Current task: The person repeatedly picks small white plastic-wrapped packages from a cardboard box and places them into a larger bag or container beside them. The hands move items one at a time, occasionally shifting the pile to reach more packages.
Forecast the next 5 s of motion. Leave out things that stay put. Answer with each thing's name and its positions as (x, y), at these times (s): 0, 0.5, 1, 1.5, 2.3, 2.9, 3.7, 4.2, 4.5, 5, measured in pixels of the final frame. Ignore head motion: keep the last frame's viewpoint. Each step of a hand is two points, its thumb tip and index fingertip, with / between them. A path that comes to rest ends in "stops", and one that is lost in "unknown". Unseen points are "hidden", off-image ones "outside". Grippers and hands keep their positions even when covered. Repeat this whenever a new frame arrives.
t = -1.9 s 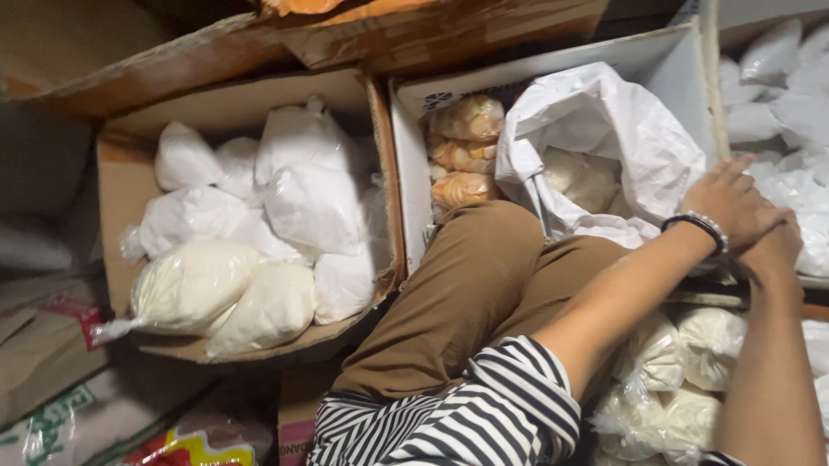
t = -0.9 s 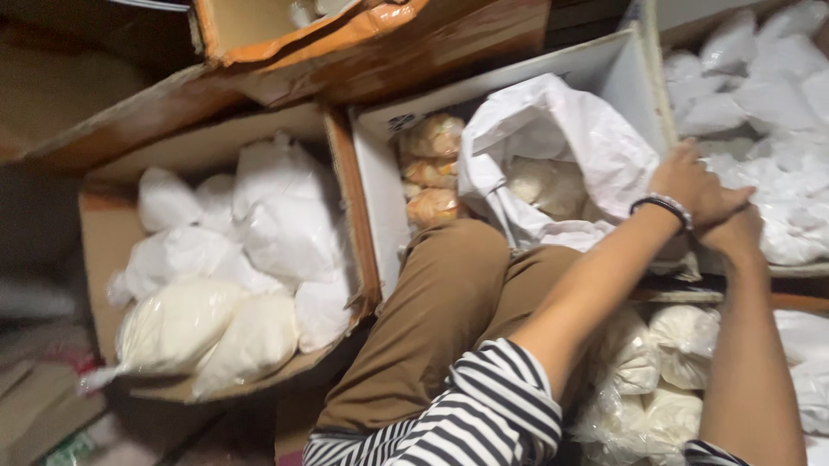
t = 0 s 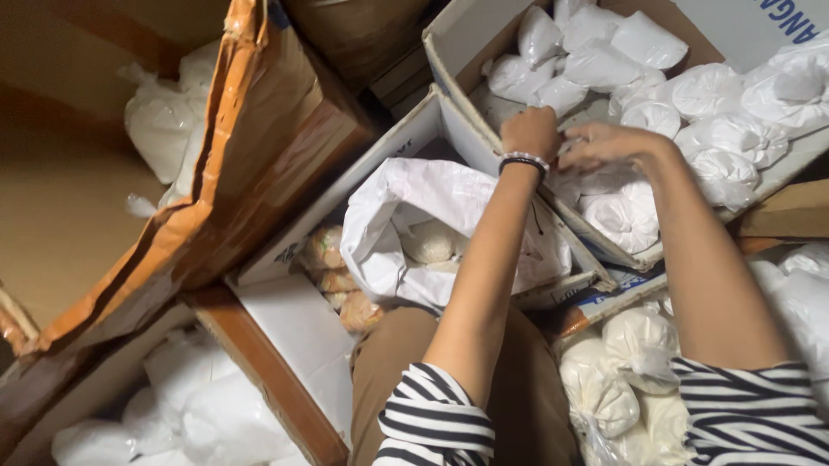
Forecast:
small white plastic-wrapped package: (601, 67) (601, 67) (601, 67) (613, 66) (606, 77) (580, 94) (600, 90) (595, 114) (622, 141) (676, 212)
left hand: (556, 141)/(545, 127) (555, 119)/(546, 106) (554, 106)/(551, 108) (561, 110)/(561, 92) (552, 139)/(546, 133) (564, 122)/(559, 119) (582, 61)/(586, 84) (597, 87)/(597, 66) (619, 111)/(621, 86) (667, 185)/(678, 154)
right hand: (562, 160)/(556, 149) (552, 112)/(554, 100) (543, 106)/(550, 95) (557, 84)/(564, 57) (574, 94)/(575, 86) (582, 102)/(588, 94) (588, 105)/(597, 98) (580, 140)/(587, 131) (670, 111)/(660, 116) (710, 182)/(725, 158)

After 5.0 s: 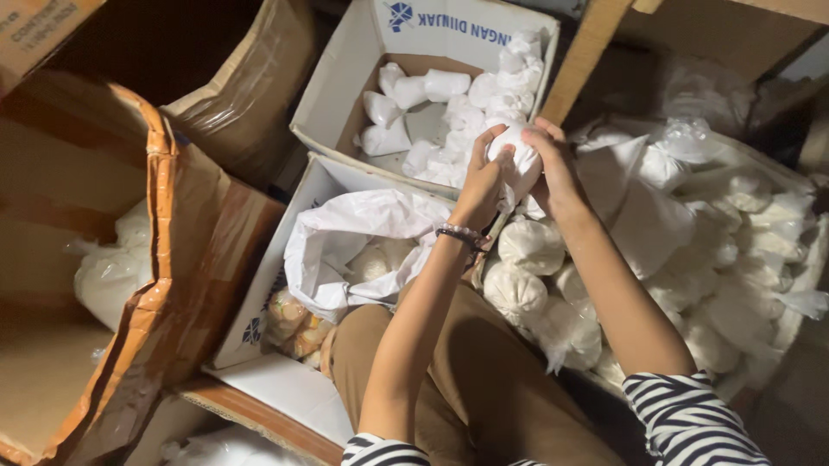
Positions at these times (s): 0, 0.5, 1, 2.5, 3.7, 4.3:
small white plastic-wrapped package: (517, 159) (585, 168) (623, 168) (649, 192) stops
left hand: (510, 150)/(506, 131) (582, 168)/(579, 143) (628, 192)/(617, 149) (464, 164)/(462, 151) (406, 168)/(400, 170) (387, 159)/(389, 157)
right hand: (530, 134)/(535, 120) (598, 160)/(612, 140) (636, 165)/(661, 146) (461, 163)/(454, 145) (405, 187)/(408, 193) (416, 149)/(413, 144)

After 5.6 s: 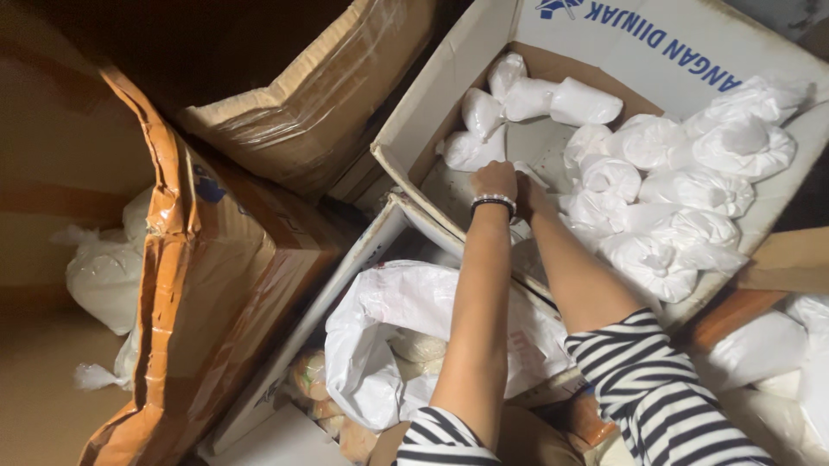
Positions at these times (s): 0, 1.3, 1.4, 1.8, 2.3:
small white plastic-wrapped package: (527, 179) (519, 207) (520, 208) (517, 164) (527, 141)
left hand: (509, 168)/(508, 171) (511, 172)/(509, 171) (510, 171)/(509, 168) (519, 177)/(504, 162) (536, 156)/(507, 142)
right hand: (489, 188)/(501, 177) (513, 186)/(520, 182) (517, 188)/(524, 183) (517, 165)/(509, 164) (531, 152)/(528, 140)

